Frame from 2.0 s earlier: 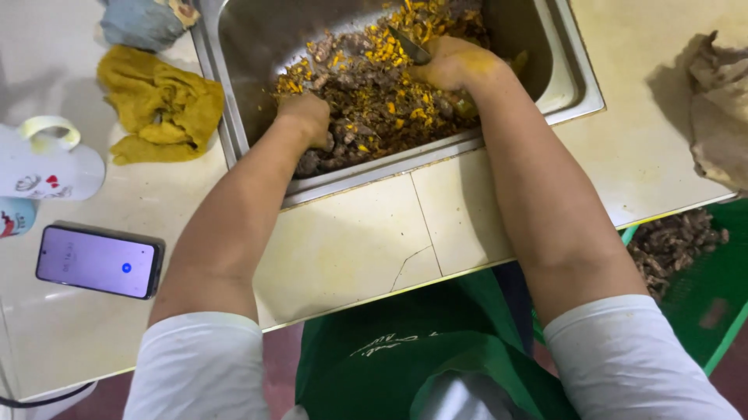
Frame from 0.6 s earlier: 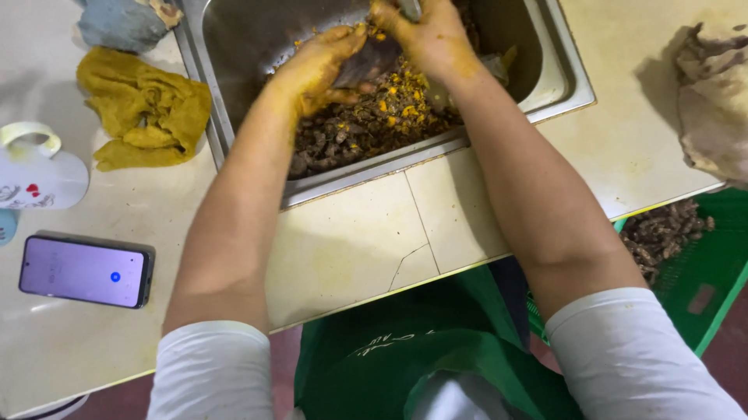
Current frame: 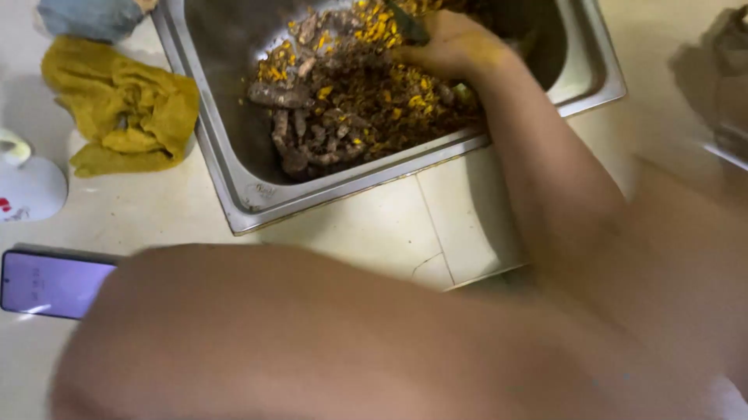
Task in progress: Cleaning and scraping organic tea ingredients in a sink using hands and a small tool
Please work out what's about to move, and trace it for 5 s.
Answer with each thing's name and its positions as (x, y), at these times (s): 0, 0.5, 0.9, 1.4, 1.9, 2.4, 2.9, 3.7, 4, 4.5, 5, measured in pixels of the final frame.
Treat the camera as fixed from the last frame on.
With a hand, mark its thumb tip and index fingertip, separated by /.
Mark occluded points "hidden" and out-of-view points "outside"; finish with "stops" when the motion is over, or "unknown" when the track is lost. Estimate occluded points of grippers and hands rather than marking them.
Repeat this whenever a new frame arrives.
small knife: (410, 27) (402, 32) (406, 31) (405, 28) (353, 8) outside (354, 5) (321, 27) (334, 12) (345, 4) hidden
turmeric root piece: hidden hidden hidden (345, 18) outside (358, 3) (365, 12) outside outside (327, 2) (353, 2)
left hand: (352, 106)/(380, 85) (312, 54)/(343, 46) (302, 68)/(303, 50) (330, 23)/(349, 4) (335, 6)/outside (370, 14)/outside (364, 7)/(363, 0) outside outside outside outside
right hand: (388, 56)/(417, 54) (384, 60)/(420, 63) (392, 58)/(420, 63) (391, 49)/(408, 50) (358, 22)/outside (367, 10)/outside outside (341, 44)/outside (352, 29)/outside (366, 22)/outside outside/(367, 14)

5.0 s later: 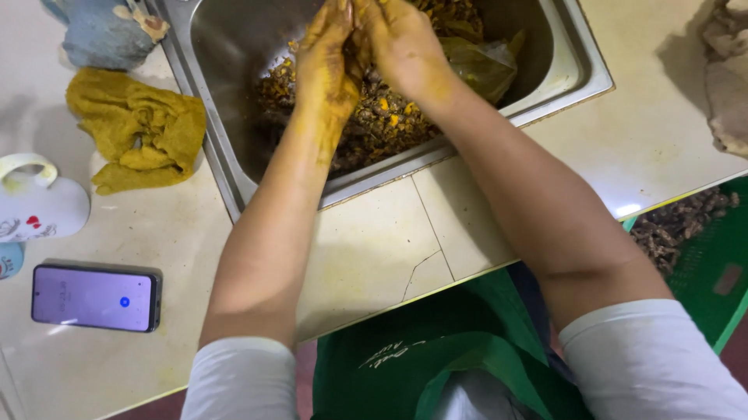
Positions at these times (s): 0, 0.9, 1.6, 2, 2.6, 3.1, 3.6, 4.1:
small knife: hidden hidden hidden outside outside (362, 1) (340, 18) hidden
left hand: (348, 9)/outside (357, 8)/outside (368, 10)/outside (356, 11)/outside (380, 21)/(380, 10) (354, 16)/(353, 3) (339, 10)/outside (359, 10)/outside
right hand: (364, 4)/(362, 24) (372, 12)/(377, 15) (372, 5)/(386, 16) (374, 4)/(394, 22) outside/(397, 21) (371, 10)/outside (359, 32)/(369, 12) (371, 7)/(385, 10)

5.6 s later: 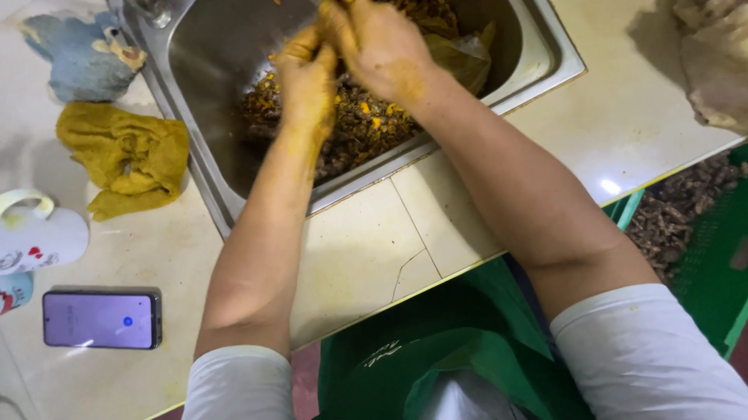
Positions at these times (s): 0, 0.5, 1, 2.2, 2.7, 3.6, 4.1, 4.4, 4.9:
small knife: hidden (321, 6) hidden (303, 37) (402, 61) (348, 30) (311, 9) (322, 1) (314, 21)
turmeric root piece: hidden (323, 23) hidden (306, 29) (352, 28) (341, 40) (334, 31) (330, 25) (323, 16)
left hand: (342, 37)/(342, 15) (323, 23)/(324, 9) (337, 27)/(340, 10) (329, 38)/(326, 26) (342, 34)/(355, 17) (336, 29)/(339, 12) (334, 33)/(334, 16) (340, 39)/(345, 24) (323, 29)/(326, 13)
right hand: (329, 7)/(341, 26) (331, 21)/(340, 16) (334, 8)/(346, 24) (312, 39)/(320, 5) outside/(365, 14) (337, 7)/(343, 6) (322, 26)/outside (330, 10)/(343, 13) (322, 30)/outside

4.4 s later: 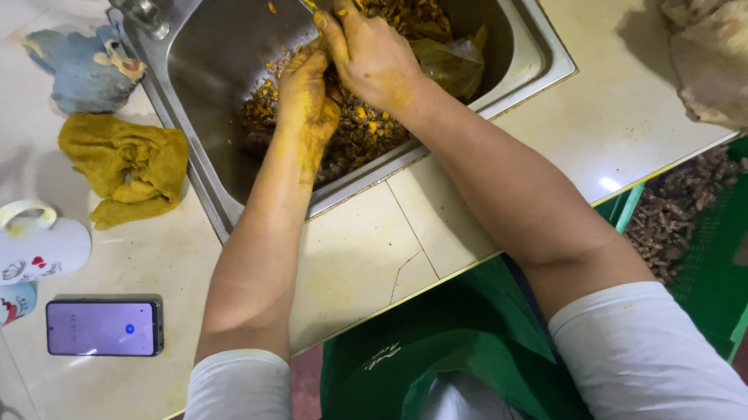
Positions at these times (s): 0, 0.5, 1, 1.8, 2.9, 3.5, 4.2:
small knife: (312, 8) (305, 28) (310, 11) (377, 75) (305, 37) (297, 44) outside
turmeric root piece: (321, 31) (314, 22) (323, 29) (339, 40) (308, 23) (301, 30) hidden
left hand: (331, 44)/(336, 30) (315, 35)/(317, 20) (321, 32)/(324, 19) (334, 38)/(331, 14) (306, 38)/(302, 0) (304, 32)/(304, 7) (332, 37)/(334, 23)
right hand: (320, 16)/(333, 19) (313, 36)/(316, 6) (320, 21)/(322, 15) (347, 1)/(332, 34) (319, 45)/(310, 22) (307, 53)/outside (327, 9)/(333, 20)

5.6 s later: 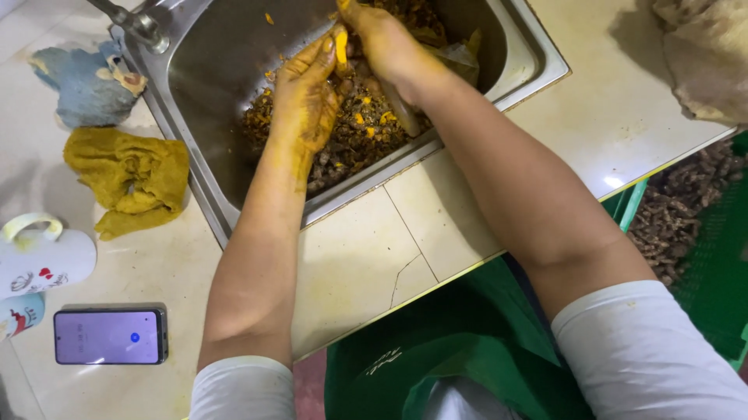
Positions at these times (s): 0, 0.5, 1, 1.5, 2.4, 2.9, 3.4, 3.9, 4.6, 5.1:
small knife: (383, 82) (301, 31) (331, 13) (319, 16) (309, 17) (310, 18) (309, 15) (306, 27) (359, 71) (298, 36)
turmeric root piece: (341, 45) (334, 46) (327, 47) (320, 47) hidden hidden (314, 52) (316, 44) (320, 32) (296, 40)
left hand: (336, 47)/(341, 30) (323, 57)/(313, 49) (343, 64)/(343, 55) (323, 53)/(308, 32) (323, 50)/(321, 34) (337, 56)/(334, 42) (326, 51)/(318, 36) (329, 60)/(312, 54) (320, 40)/(308, 25) (299, 37)/(302, 38)
right hand: outside/(336, 34) (310, 41)/(315, 21) (331, 10)/(345, 61) (316, 30)/(325, 42) (314, 31)/(326, 27) (316, 32)/(340, 30) (318, 25)/(313, 31) (314, 39)/(326, 41) (333, 6)/(331, 55) (308, 49)/(299, 14)

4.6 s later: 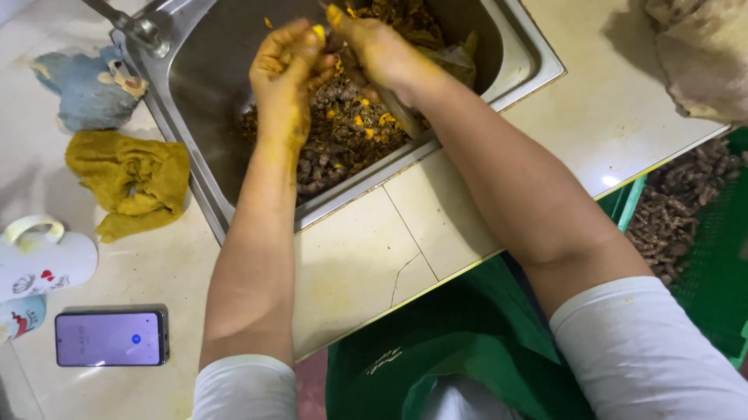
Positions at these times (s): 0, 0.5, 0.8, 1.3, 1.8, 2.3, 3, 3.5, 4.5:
small knife: (356, 72) (296, 39) (336, 63) (299, 36) (297, 64) (286, 91) (291, 73) hidden hidden
turmeric root piece: (318, 35) (295, 44) (308, 48) (299, 50) (271, 66) (267, 74) (271, 68) hidden hidden
left hand: (318, 43)/(305, 28) (297, 40)/(300, 41) (298, 36)/(301, 40) (291, 36)/(293, 17) (265, 45)/(273, 40) (188, 51)/(274, 55) (206, 48)/(286, 50) (257, 40)/(252, 32) unknown
right hand: (330, 9)/(329, 57) (306, 52)/(297, 17) (312, 23)/(313, 63) (314, 44)/(314, 9) (308, 70)/(322, 81) (288, 97)/(320, 114) (294, 79)/(315, 98) (319, 62)/(351, 80) outside/(379, 8)

